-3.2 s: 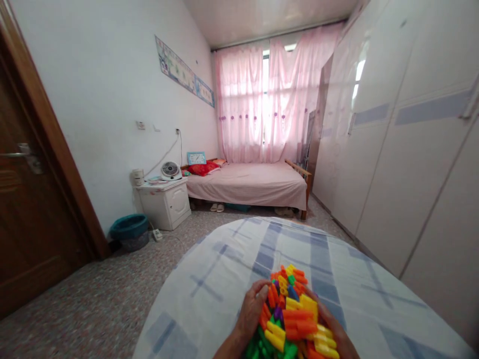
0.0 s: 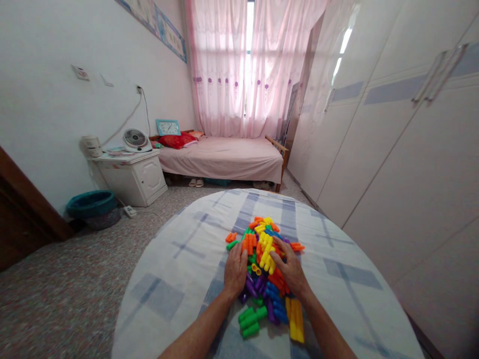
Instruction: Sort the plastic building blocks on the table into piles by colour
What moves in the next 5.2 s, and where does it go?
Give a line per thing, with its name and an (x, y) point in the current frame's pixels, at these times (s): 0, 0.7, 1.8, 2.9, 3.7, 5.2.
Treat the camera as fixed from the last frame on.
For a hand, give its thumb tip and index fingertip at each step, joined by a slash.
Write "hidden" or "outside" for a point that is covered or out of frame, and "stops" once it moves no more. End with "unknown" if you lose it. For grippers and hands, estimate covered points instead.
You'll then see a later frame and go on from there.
pile of colourful plastic blocks: (263, 267) (260, 271) (259, 250) (259, 247) (261, 262) (263, 254)
left hand: (246, 253)/(247, 243) (255, 349)/(251, 282) (237, 220)/(240, 219) (261, 226)/(267, 222) (247, 291)/(230, 253) (229, 257)/(225, 245)
right hand: (272, 251)/(272, 238) (276, 339)/(284, 288) (300, 241)/(296, 234) (267, 228)/(260, 225) (288, 313)/(303, 279) (292, 262)/(288, 259)

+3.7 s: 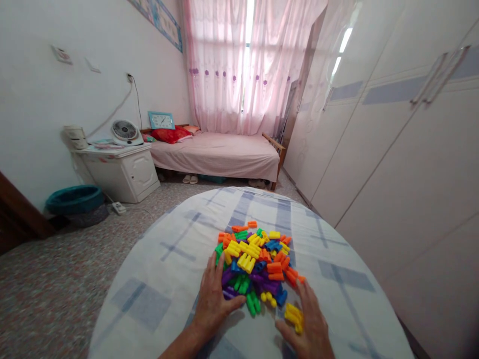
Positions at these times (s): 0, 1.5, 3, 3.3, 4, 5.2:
pile of colourful plastic blocks: (254, 267) (257, 259) (248, 259) (251, 265) stops
left hand: (239, 297)/(222, 256) (221, 260)/(217, 247) (216, 252)/(221, 246) (216, 253)/(220, 247) (215, 254)/(219, 250) (241, 279)/(241, 268)
right hand: (281, 319)/(298, 284) (287, 266)/(283, 262) unknown

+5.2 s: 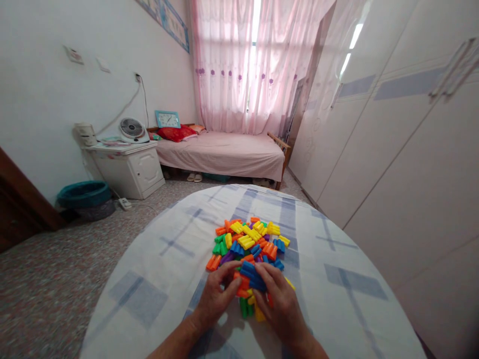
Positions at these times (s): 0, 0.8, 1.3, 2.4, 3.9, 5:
blue plastic block: (252, 274) (295, 267) (292, 268) stops
handful of yellow, green and orange blocks: hidden (266, 304) (266, 304) (266, 304) (266, 304) (256, 296)
left hand: (239, 277)/(240, 265) (207, 247)/(210, 242) (209, 246)/(212, 242) (213, 249)/(216, 246) (227, 270)/(227, 249) (257, 309)/(250, 280)
right hand: (260, 288)/(256, 265) (295, 272)/(294, 257) (291, 274)/(288, 258) (291, 273)/(288, 259) (275, 323)/(280, 277) (263, 309)/(262, 279)

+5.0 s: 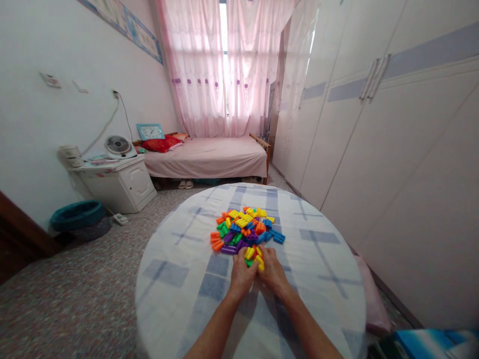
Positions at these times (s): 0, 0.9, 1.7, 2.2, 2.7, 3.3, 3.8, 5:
handful of yellow, green and orange blocks: (254, 258) (243, 220) hidden hidden hidden hidden hidden hidden
orange plastic block: hidden hidden (219, 247) (219, 247) (219, 247) (218, 246) (211, 243) (188, 241)
left hand: (255, 263)/(248, 248) (241, 210)/(239, 206) (215, 238)/(216, 235) (218, 241)/(217, 234) (218, 242)/(217, 234) (221, 246)/(219, 232) (214, 240)/(212, 233) (219, 243)/(223, 234)
right hand: (259, 263)/(256, 246) (243, 212)/(245, 206) (291, 233)/(291, 229) (285, 234)/(285, 231) stops

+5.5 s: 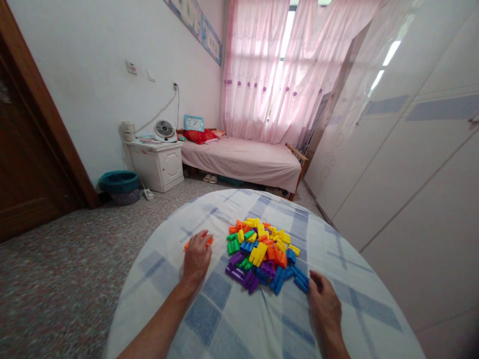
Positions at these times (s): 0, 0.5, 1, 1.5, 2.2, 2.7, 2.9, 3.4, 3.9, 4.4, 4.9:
orange plastic block: hidden hidden hidden hidden (234, 229) (234, 229) (234, 229) (234, 229) (233, 226) (227, 222) (220, 229)
left hand: (209, 245)/(214, 237) (209, 248)/(212, 236) (204, 245)/(208, 239) (206, 248)/(209, 238) (233, 260)/(236, 248) (228, 252)/(231, 247) (221, 249)/(224, 240) (210, 240)/(213, 233) (230, 232)/(234, 224) (229, 225)/(230, 219) (222, 228)/(221, 224)

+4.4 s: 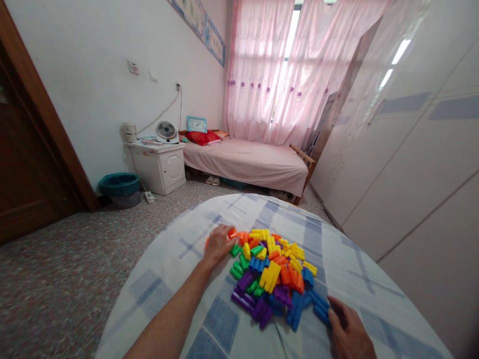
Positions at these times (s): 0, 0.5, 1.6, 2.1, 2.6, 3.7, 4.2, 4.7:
pile of colourful plastic blocks: (272, 275) (272, 275) (272, 275) (272, 275) (272, 275) (272, 275) (275, 278) (277, 288)
orange plastic block: (232, 234) (225, 242) (209, 232) stops
left hand: (234, 237)/(235, 229) (227, 240)/(225, 234) (240, 239)/(242, 239) (221, 232)/(223, 232) (239, 247)/(241, 247) (243, 241)/(247, 234) (265, 250)/(270, 242) (312, 289)/(315, 282)

